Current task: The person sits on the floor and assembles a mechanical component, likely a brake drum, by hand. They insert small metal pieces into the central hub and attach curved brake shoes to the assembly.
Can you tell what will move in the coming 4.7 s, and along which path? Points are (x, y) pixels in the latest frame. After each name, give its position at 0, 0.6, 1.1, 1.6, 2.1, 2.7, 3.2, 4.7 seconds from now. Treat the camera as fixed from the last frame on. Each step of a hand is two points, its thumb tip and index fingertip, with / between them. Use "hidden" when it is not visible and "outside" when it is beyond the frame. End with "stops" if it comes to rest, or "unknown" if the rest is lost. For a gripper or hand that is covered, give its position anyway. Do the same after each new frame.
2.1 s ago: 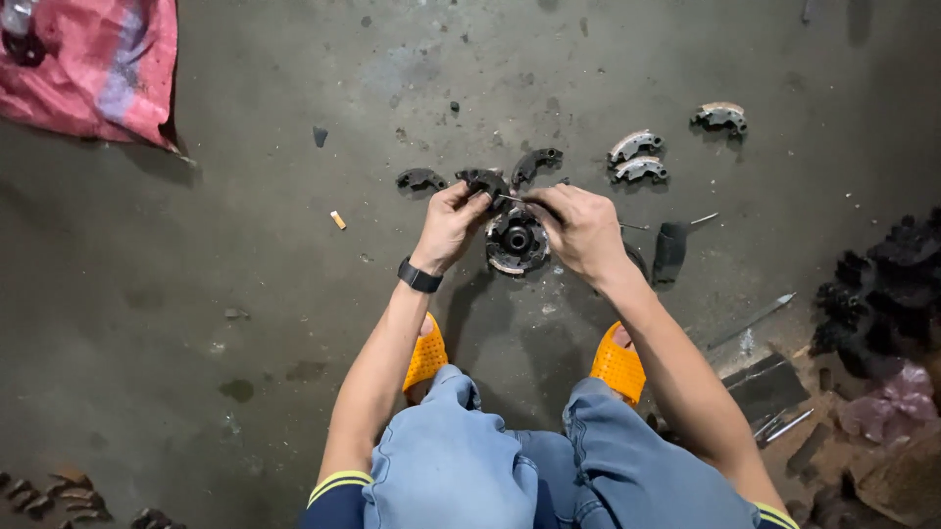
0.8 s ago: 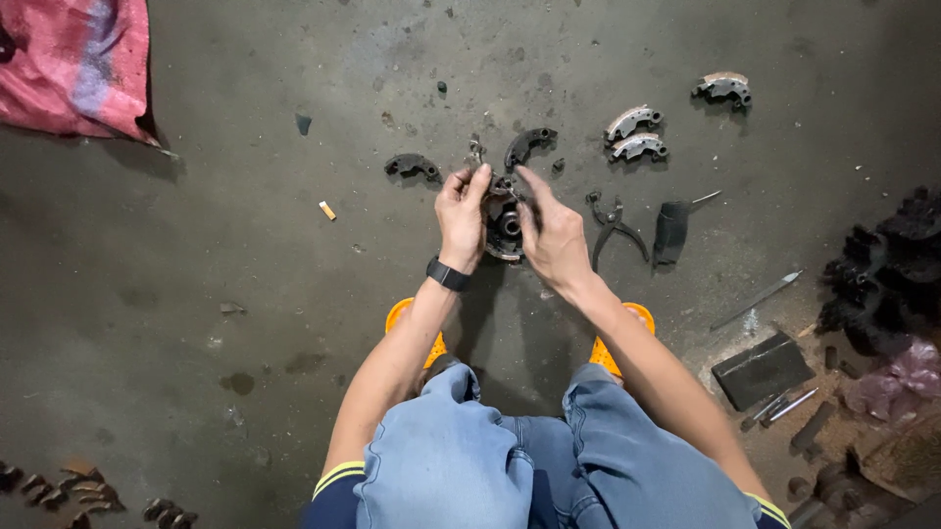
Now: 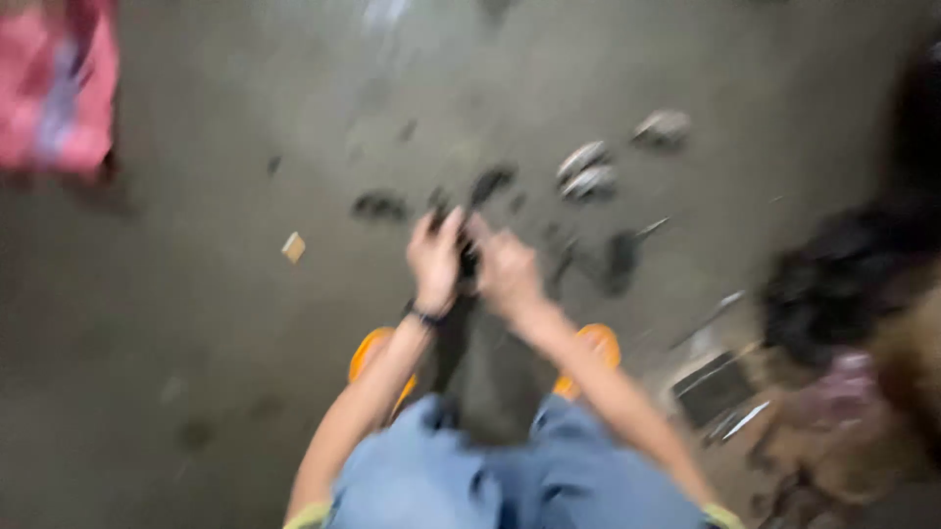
dark curved brake shoe: (440, 209) (452, 199) (417, 208) (400, 213) (385, 217) (385, 217) (385, 217) hidden
dark curved brake shoe: (491, 182) (491, 182) (491, 182) (491, 182) (515, 180) (486, 181) (356, 246) (324, 288)
thin metal hook rod: hidden hidden hidden (560, 280) (560, 279) (678, 225) (703, 211) (703, 211)
left hand: (457, 213)/(444, 210) (454, 203)/(467, 215) (418, 234)/(417, 196) (416, 132)/(408, 112) (521, 204)/(512, 186) (481, 198)/(479, 209) (357, 252)/(352, 239) (345, 291)/(328, 266)
right hand: (483, 255)/(474, 220) (495, 240)/(486, 211) (550, 239)/(536, 214) (549, 288)/(540, 272) (539, 274)/(536, 262) (665, 220)/(661, 219) (606, 198)/(609, 179) (377, 198)/(366, 190)

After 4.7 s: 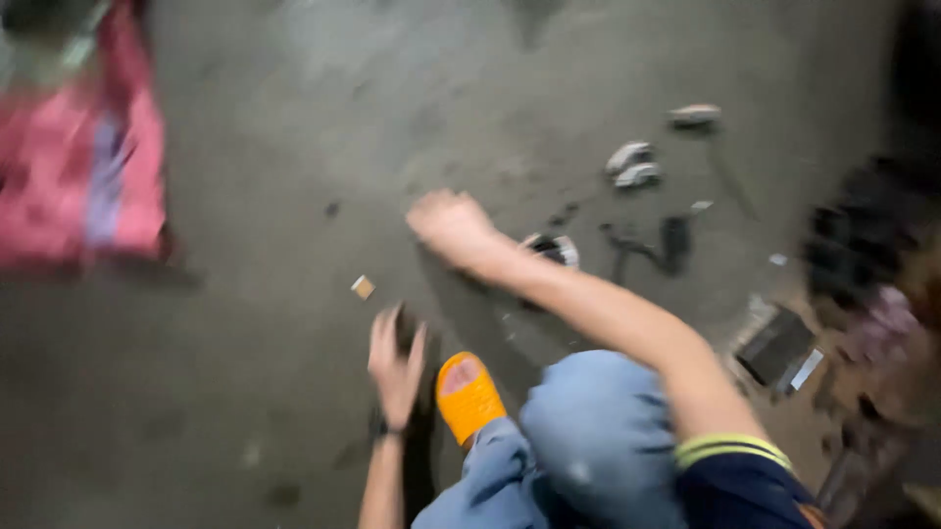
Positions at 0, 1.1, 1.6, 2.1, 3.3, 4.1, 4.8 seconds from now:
round clutch hub assembly: (550, 254) (550, 254) (550, 254) (550, 254) (539, 282) stops
dark curved brake shoe: hidden (894, 234) (929, 130) (882, 142) hidden hidden hidden
dark curved brake shoe: hidden outside outside (896, 133) hidden hidden hidden
right hand: (431, 228)/(420, 222) (897, 259)/(906, 237) outside (903, 154)/(885, 125) (549, 267)/(565, 252) (563, 251)/(565, 243) (569, 271)/(552, 252)

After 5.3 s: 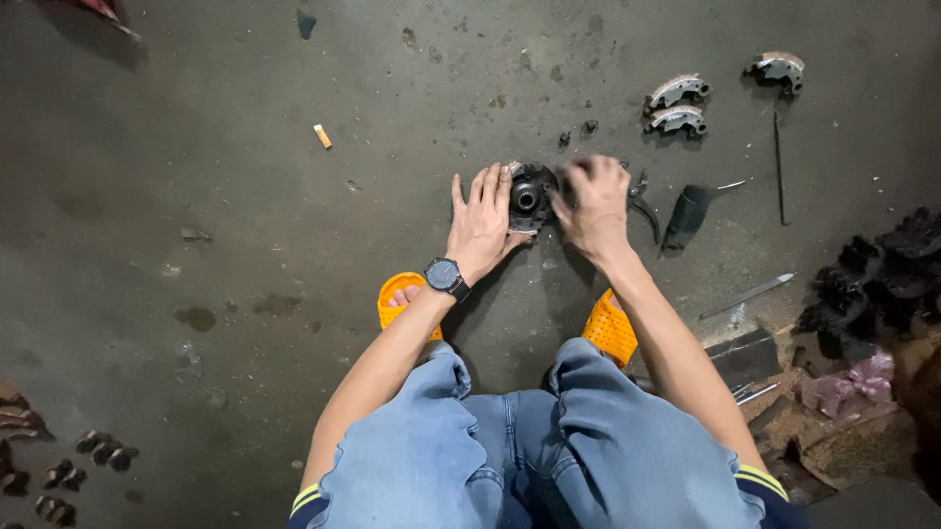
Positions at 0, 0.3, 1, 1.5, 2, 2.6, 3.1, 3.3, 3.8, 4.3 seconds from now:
round clutch hub assembly: (525, 198) (526, 199) (566, 249) (579, 240) (567, 250) (553, 220) (493, 171) stops
black pliers: (640, 203) (640, 203) (640, 203) (640, 203) (640, 203) (640, 203) (637, 196) (655, 215) (685, 210) (513, 244)
small dark spring: (563, 140) (563, 140) (563, 140) (563, 140) (563, 140) (563, 140) (563, 140) (556, 147) (529, 173) (487, 226)
left hand: (526, 240)/(507, 171) (526, 240)/(507, 171) (575, 303)/(555, 203) (580, 302)/(574, 180) (576, 299)/(568, 204) (549, 257)/(562, 183) (552, 175)/(547, 131) (572, 156)/(564, 129) (534, 184)/(532, 159) (496, 238)/(494, 220)
right hand: (554, 195)/(560, 176) (575, 196)/(583, 154) (621, 201)/(585, 224) (570, 290)/(588, 185) (561, 292)/(573, 198) (557, 252)/(590, 188) (621, 206)/(653, 200) (643, 221)/(659, 215) (658, 212)/(655, 223) (513, 254)/(525, 273)

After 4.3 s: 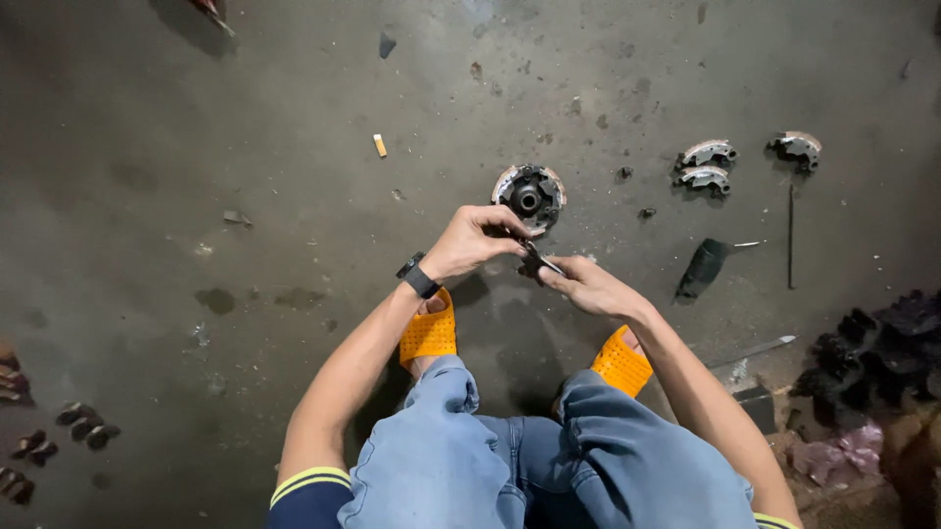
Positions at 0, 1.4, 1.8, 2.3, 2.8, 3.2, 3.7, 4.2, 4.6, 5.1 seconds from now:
round clutch hub assembly: (528, 200) (528, 200) (528, 200) (535, 194) (534, 196) (535, 195) (535, 196) (546, 191) (541, 198) (540, 196)
black pliers: (541, 262) (555, 292) (571, 275) (597, 259) (581, 227) (614, 197) (584, 212) (689, 271) (619, 274) (566, 224)
left hand: (531, 252)/(531, 234) (505, 221)/(500, 214) (520, 226)/(522, 227) (544, 213)/(541, 217) (547, 218)/(542, 220) (546, 216)/(543, 217) (549, 222)/(544, 222) (557, 207)/(558, 198) (548, 211)/(545, 206) (544, 240)/(525, 165)
right hand: (541, 271)/(549, 290) (651, 353)/(572, 295) (548, 277)/(554, 283) (578, 266)/(563, 275) (578, 237)/(574, 255) (612, 218)/(606, 236) (588, 233)/(579, 236) (654, 246)/(651, 243) (604, 280)/(597, 286) (572, 240)/(561, 250)

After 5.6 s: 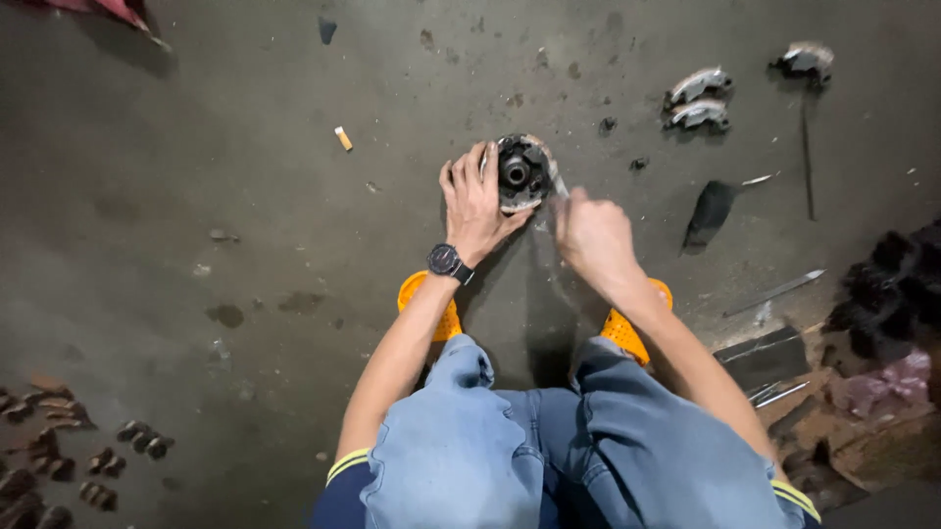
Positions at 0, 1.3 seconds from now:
black pliers: (559, 188) (560, 244)
small dark spring: (607, 125) (513, 208)
left hand: (530, 209)/(494, 144) (511, 215)/(516, 201)
right hand: (558, 204)/(576, 215) (563, 258)/(554, 251)

